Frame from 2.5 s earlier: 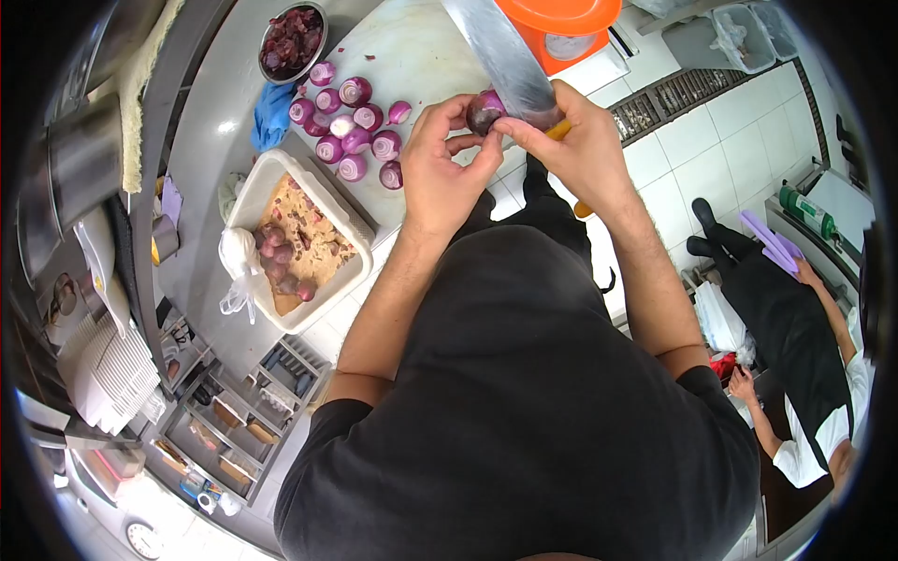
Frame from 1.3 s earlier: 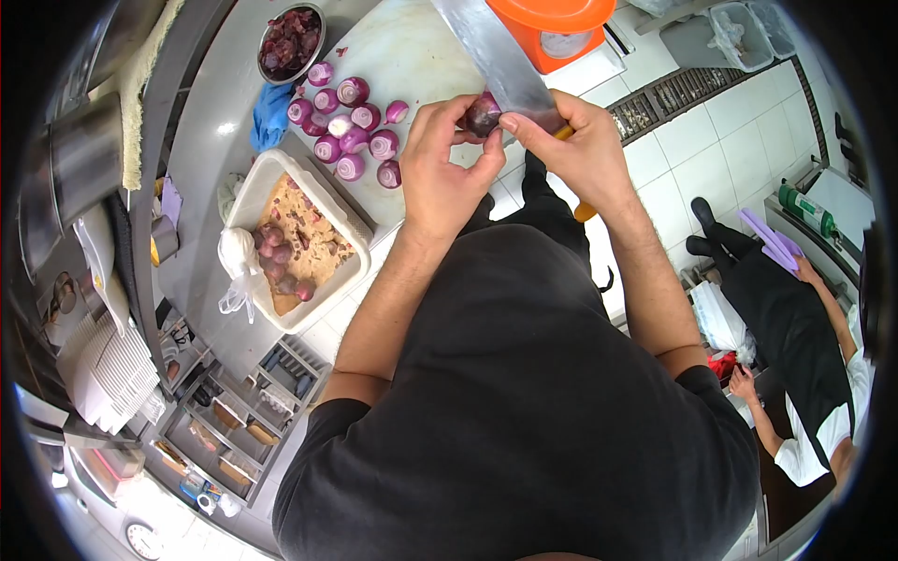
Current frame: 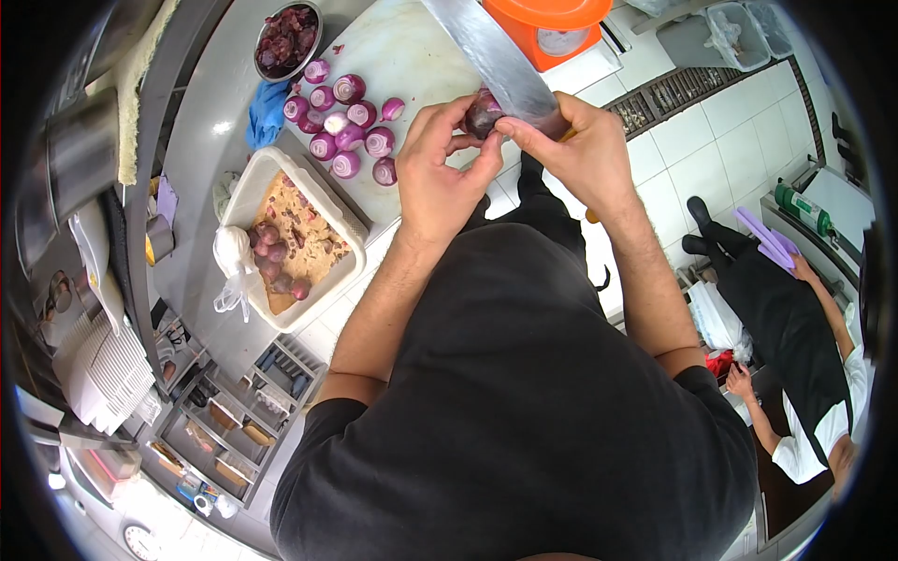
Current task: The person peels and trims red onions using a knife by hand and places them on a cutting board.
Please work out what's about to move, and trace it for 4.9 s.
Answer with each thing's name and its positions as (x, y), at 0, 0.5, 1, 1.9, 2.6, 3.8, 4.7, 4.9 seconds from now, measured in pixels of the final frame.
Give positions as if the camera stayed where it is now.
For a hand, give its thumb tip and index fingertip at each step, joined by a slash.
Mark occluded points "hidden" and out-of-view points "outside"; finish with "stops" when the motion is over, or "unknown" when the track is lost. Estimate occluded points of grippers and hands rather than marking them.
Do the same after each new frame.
large knife with yellow handle: (511, 77) (514, 79) (509, 83) (512, 76) (509, 77) (560, 56) (571, 68) (561, 70)
red onion: (483, 114) (481, 115) (477, 115) (477, 111) (474, 112) (530, 118) (536, 126) (532, 125)
left hand: (496, 137)/(479, 97) (495, 133)/(481, 98) (490, 134)/(474, 96) (478, 134)/(471, 93) (471, 134)/(473, 94) (532, 143)/(536, 90) (532, 143)/(549, 103) (531, 142)/(542, 101)
right hand: (498, 132)/(547, 136) (500, 125)/(537, 140) (494, 144)/(530, 145) (490, 130)/(539, 133) (496, 114)/(537, 145) (537, 148)/(569, 139) (559, 143)/(583, 156) (555, 145)/(573, 153)

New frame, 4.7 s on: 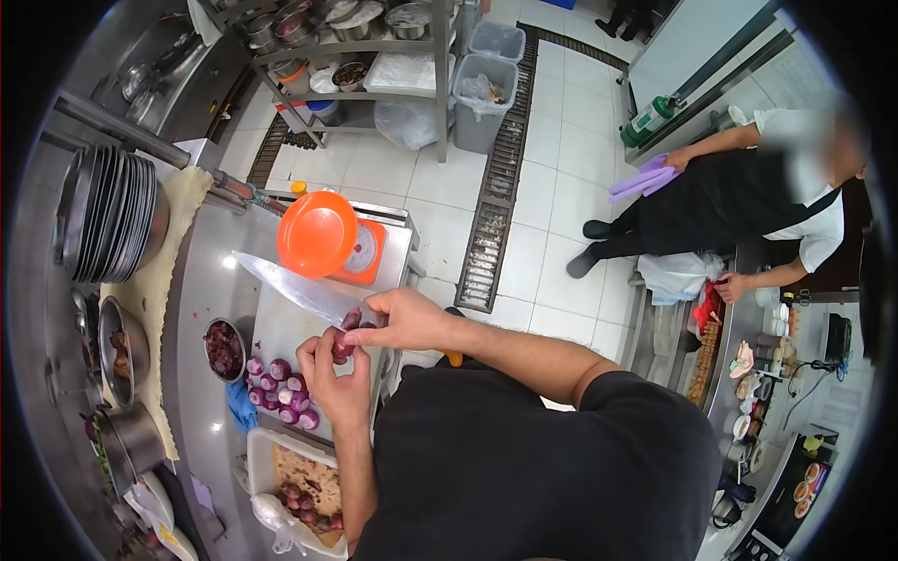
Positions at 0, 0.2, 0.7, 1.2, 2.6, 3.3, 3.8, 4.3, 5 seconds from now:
large knife with yellow handle: (331, 302) (330, 306) (325, 314) (324, 317) (289, 357) (274, 402) (281, 411) (283, 411) (281, 418)
red onion: (344, 341) (343, 342) (314, 362) (305, 386) (302, 395) (305, 431) (314, 430) (313, 432) (307, 429)
left hand: (353, 349)/(336, 328) (353, 349)/(334, 329) (325, 364)/(308, 355) (317, 388)/(302, 383) (317, 400)/(292, 390) (275, 423)/(289, 399) (275, 417)/(286, 394) (276, 416)/(288, 394) (272, 416)/(285, 404)
right hand: (350, 344)/(381, 332) (350, 347)/(378, 334) (345, 343)/(364, 343) (330, 338)/(357, 318) (313, 386)/(340, 364) (316, 440)/(320, 406) (324, 447)/(330, 404) (324, 445)/(334, 407) (316, 439)/(331, 408)

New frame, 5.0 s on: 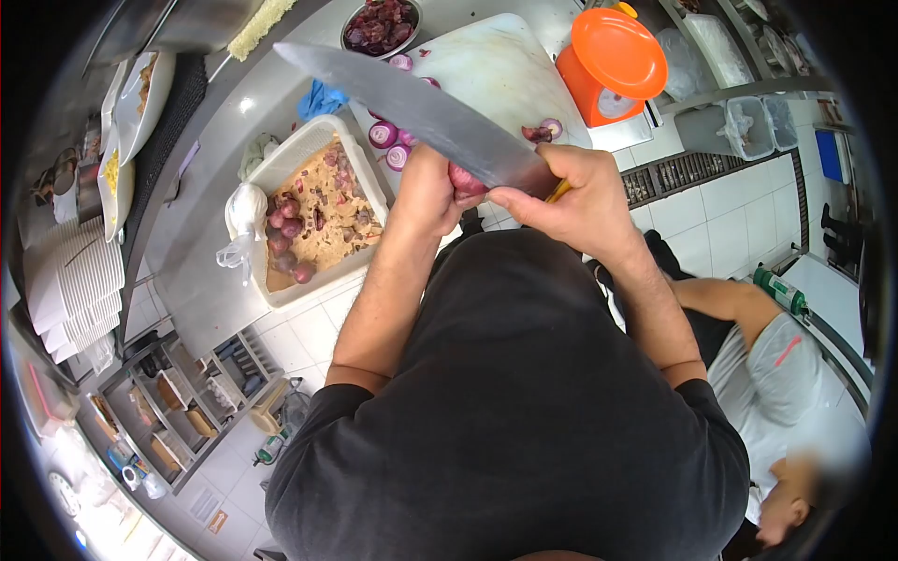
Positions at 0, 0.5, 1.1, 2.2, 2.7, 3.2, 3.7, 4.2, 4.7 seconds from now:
large knife with yellow handle: (470, 137) (483, 101) (509, 113) (499, 137) (547, 110) (518, 119) (505, 124) (511, 112) (546, 115)
red onion: (469, 177) (472, 162) (494, 156) (493, 169) (483, 142) (477, 147) (478, 153) (493, 157) (484, 128)
left hand: (442, 122)/(479, 129) (453, 113)/(489, 129) (479, 107)/(514, 127) (485, 111)/(516, 129) (474, 107)/(508, 129) (469, 107)/(496, 130) (474, 107)/(507, 128) (492, 126)/(509, 141) (484, 104)/(482, 118)
right hand: (495, 202)/(546, 192) (498, 199)/(539, 142) (517, 178)/(558, 166) (526, 186)/(560, 184) (550, 164)/(572, 175) (533, 173)/(575, 184) (523, 182)/(563, 186) (518, 168)/(555, 176) (540, 142)/(558, 157)

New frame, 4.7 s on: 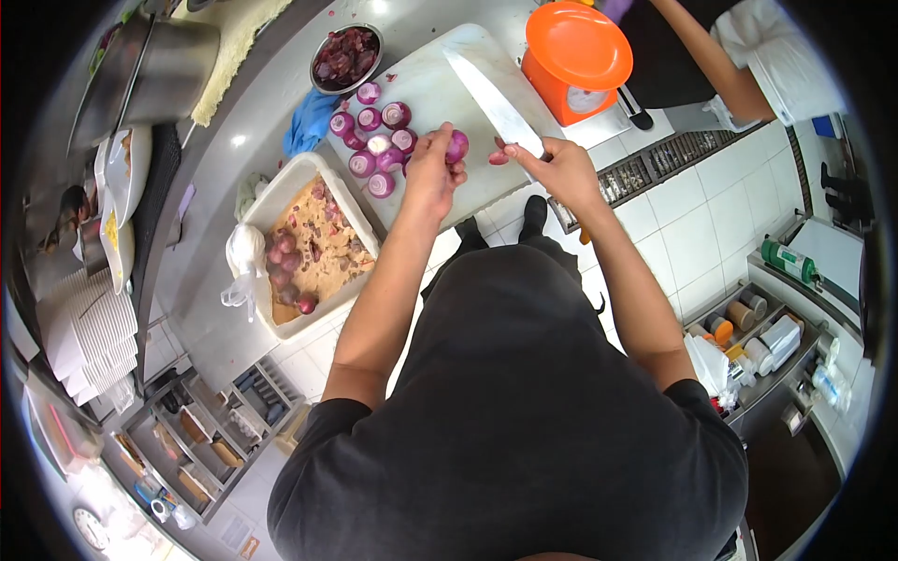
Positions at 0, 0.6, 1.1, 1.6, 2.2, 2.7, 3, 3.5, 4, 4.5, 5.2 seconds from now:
large knife with yellow handle: (511, 123) (521, 118) (553, 122) (535, 175) (433, 126) (497, 101) (498, 104) (500, 104) (497, 103) (446, 132) (486, 124)
red onion: (453, 146) (471, 130) (435, 101) (414, 113) stops
onion peel scraps: (500, 154) (500, 154) (500, 154) (518, 140) (416, 101) (338, 55) hidden hidden hidden hidden hidden
left hand: (447, 123)/(450, 137) (463, 123)/(463, 124) (436, 102)/(426, 88) (538, 149)/(512, 110) (399, 64)/(396, 40) (376, 55)/(375, 44) (390, 74)/(391, 76) (342, 55)/(344, 51) (265, 123)/(249, 113) (264, 281)/(258, 279) (302, 257)/(276, 258)
right hand: (507, 152)/(530, 163) (532, 152)/(539, 142) (572, 162)/(572, 137) (541, 205)/(544, 192) (438, 150)/(444, 123) (502, 137)/(512, 123) (505, 142)/(515, 127) (504, 140)/(511, 129) (505, 139)/(510, 129) (460, 171)/(457, 139) (510, 169)/(510, 141)

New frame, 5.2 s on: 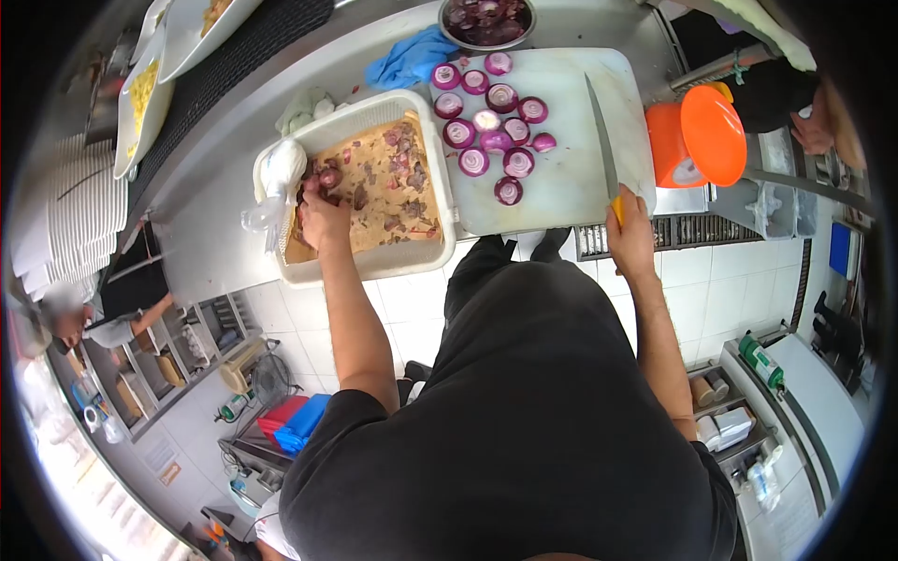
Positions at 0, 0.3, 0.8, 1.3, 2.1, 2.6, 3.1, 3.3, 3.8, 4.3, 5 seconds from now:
large knife with yellow handle: (608, 157) (612, 165) (621, 167) (618, 184) (616, 198) (591, 165) (590, 159) (594, 161) (614, 182) (614, 195) (596, 170)
red onion: (314, 194) (325, 185) (595, 159) (591, 179) (592, 180) (596, 184) (596, 181) (596, 180) (593, 183) stops
left hand: (345, 200)/(313, 191) (356, 177)/(343, 178) (603, 164)/(596, 144) (598, 195)/(596, 170) (598, 198)/(593, 175) (595, 200)/(593, 177) (587, 199)/(581, 173) (600, 202)/(595, 177) (598, 198)/(594, 169) stops
right hand: (611, 209)/(620, 184) (616, 209)/(627, 196) (624, 210)/(635, 203) (622, 229)/(632, 221) (625, 257)/(633, 247) (602, 219)/(609, 209) (600, 216)/(611, 208) (606, 217)/(612, 207) (622, 232)/(632, 226) (624, 255)/(633, 246) (600, 223)/(608, 219)

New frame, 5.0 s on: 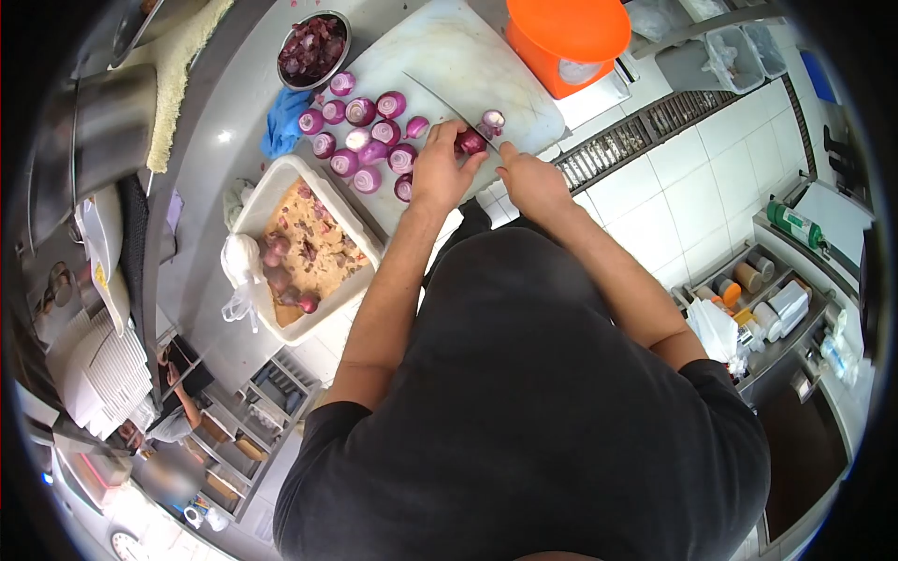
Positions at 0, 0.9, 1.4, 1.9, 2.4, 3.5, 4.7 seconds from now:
large knife with yellow handle: (470, 123) (497, 114) (472, 127) (469, 124) (465, 117) stops
red onion: (470, 142) (458, 138) (449, 146) (448, 150) (447, 148) (449, 149) (452, 158)
left hand: (481, 155)/(463, 128) (467, 156)/(450, 124) (451, 164)/(443, 136) (449, 168)/(444, 140) (461, 161)/(438, 137) (467, 164)/(435, 146) (473, 171)/(442, 152)
right hand: (502, 171)/(510, 162) (523, 148)/(534, 147) (513, 170)/(533, 171) (508, 170)/(528, 168) (499, 163)/(520, 161) (493, 161)/(506, 140) (493, 165)/(509, 144)

